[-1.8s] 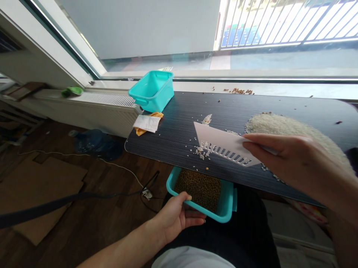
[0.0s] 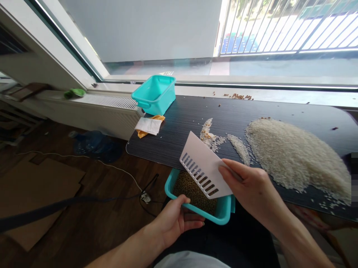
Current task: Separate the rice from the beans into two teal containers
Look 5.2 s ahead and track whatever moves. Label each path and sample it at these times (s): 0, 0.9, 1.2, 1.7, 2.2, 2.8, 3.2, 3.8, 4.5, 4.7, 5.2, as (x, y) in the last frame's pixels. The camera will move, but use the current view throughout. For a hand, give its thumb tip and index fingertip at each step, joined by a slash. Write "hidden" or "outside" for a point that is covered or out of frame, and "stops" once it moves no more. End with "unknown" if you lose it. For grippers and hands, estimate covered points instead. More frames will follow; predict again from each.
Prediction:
teal container with beans: (199, 198) (200, 195) (199, 195) (196, 193) (193, 192) (193, 194) (197, 194) (202, 198) stops
white slotted plastic scraper: (205, 166) (230, 146) (225, 141) (216, 145) (202, 153) (229, 128) (219, 132) (228, 144) (222, 142) (221, 147) (221, 150)
left hand: (190, 198)/(196, 200) (191, 198)/(196, 201) (190, 197)/(195, 200) (187, 197)/(191, 198) (184, 195)/(188, 196) (185, 198)/(189, 200) (189, 197)/(192, 199) (193, 199)/(198, 203) stops
right hand: (223, 169)/(218, 168) (248, 146)/(244, 143) (242, 141)/(238, 140) (232, 146)/(228, 143) (221, 156)/(216, 153) (245, 127)/(243, 125) (239, 133)/(233, 130) (252, 150)/(244, 142) (242, 144)/(236, 139) (245, 150)/(240, 144) (244, 151)/(239, 145)

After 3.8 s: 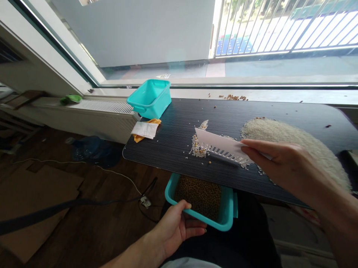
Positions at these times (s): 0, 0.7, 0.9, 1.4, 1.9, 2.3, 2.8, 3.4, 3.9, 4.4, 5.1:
white slotted plastic scraper: (222, 146) (217, 144) (216, 149) (216, 152) (216, 156) (217, 161) (219, 162) (215, 169) (205, 163) (256, 147) (228, 140)
right hand: (245, 151)/(238, 143) (236, 146)/(231, 140) (239, 151)/(234, 145) (238, 153)/(234, 147) (240, 157)/(235, 151) (242, 163)/(236, 156) (246, 167)/(240, 159) (239, 173)/(231, 167) (221, 168)/(217, 165) (272, 149)/(273, 144) (243, 139)/(241, 137)

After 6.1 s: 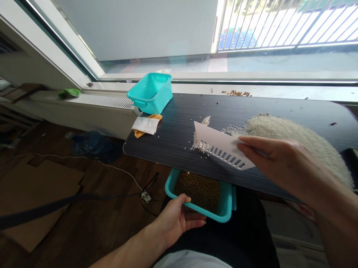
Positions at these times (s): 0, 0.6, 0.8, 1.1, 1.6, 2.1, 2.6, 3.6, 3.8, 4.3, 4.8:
white slotted plastic scraper: (222, 146) (208, 167) (212, 161) (225, 155) (235, 131) (217, 121) (210, 139) (202, 149) (204, 153) (208, 159) (208, 162)
right hand: (243, 148)/(235, 141) (231, 170)/(223, 166) (227, 164)/(222, 162) (240, 155)/(237, 153) (253, 128)/(250, 128) (232, 118)/(229, 117) (230, 138)/(224, 135) (230, 149)/(220, 145) (232, 154)/(221, 149) (241, 162)/(229, 156) (240, 169)/(228, 163)

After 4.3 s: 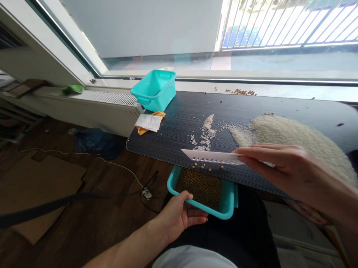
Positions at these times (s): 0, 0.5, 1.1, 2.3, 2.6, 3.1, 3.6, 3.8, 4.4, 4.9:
teal container with beans: (201, 192) (201, 192) (198, 191) (197, 188) (191, 186) (179, 182) (176, 180) (169, 179) (162, 178) (162, 180)
white slotted plastic scraper: (213, 157) (213, 160) (224, 125) (215, 138) (252, 130) (227, 125) (221, 129) (214, 127) (191, 140) (173, 139)
left hand: (193, 195)/(198, 197) (192, 195)/(197, 196) (190, 195)/(193, 198) (188, 192)/(192, 194) (185, 189)/(188, 190) (173, 187)/(177, 188) (170, 186)/(172, 187) (164, 186)/(167, 187) (157, 186)/(160, 187) (156, 190)/(159, 190)
right hand: (247, 160)/(234, 154) (246, 167)/(233, 161) (238, 131)/(235, 127) (228, 138)/(223, 137) (270, 129)/(267, 125) (241, 122)/(240, 122) (235, 125)/(234, 125) (226, 122)/(226, 122) (198, 134)/(201, 136) (185, 136)/(185, 136)

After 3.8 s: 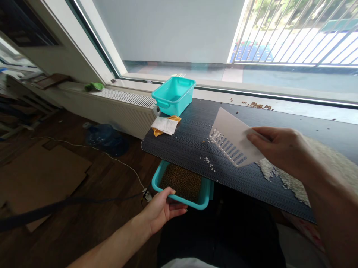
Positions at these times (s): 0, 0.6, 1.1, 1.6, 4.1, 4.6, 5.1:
teal container with beans: (181, 184) (175, 182) (174, 184) (180, 189) hidden (225, 142) (229, 142)
white slotted plastic scraper: (234, 138) (212, 149) (190, 144) (270, 140) outside (331, 113) (299, 108)
left hand: (176, 190)/(178, 192) (169, 190)/(171, 191) (168, 193)/(170, 194) (175, 199)/(175, 198) unknown
right hand: (249, 135)/(246, 134) (222, 144)/(222, 145) (204, 144)/(202, 143) (288, 144)/(282, 144) outside (338, 118)/(345, 116) (306, 115)/(310, 110)

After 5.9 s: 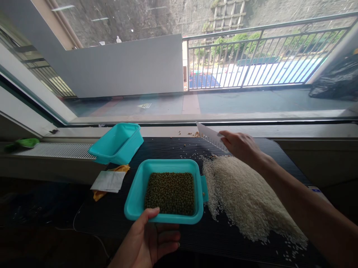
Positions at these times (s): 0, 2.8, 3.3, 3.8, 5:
teal container with beans: (166, 191) hidden outside outside outside
white slotted plastic scraper: (212, 137) (173, 155) (167, 175) (160, 201) (165, 222)
right hand: (221, 138)/(218, 133) (182, 156)/(179, 150) (181, 180)/(178, 169) (177, 198)/(174, 186) (181, 224)/(176, 216)

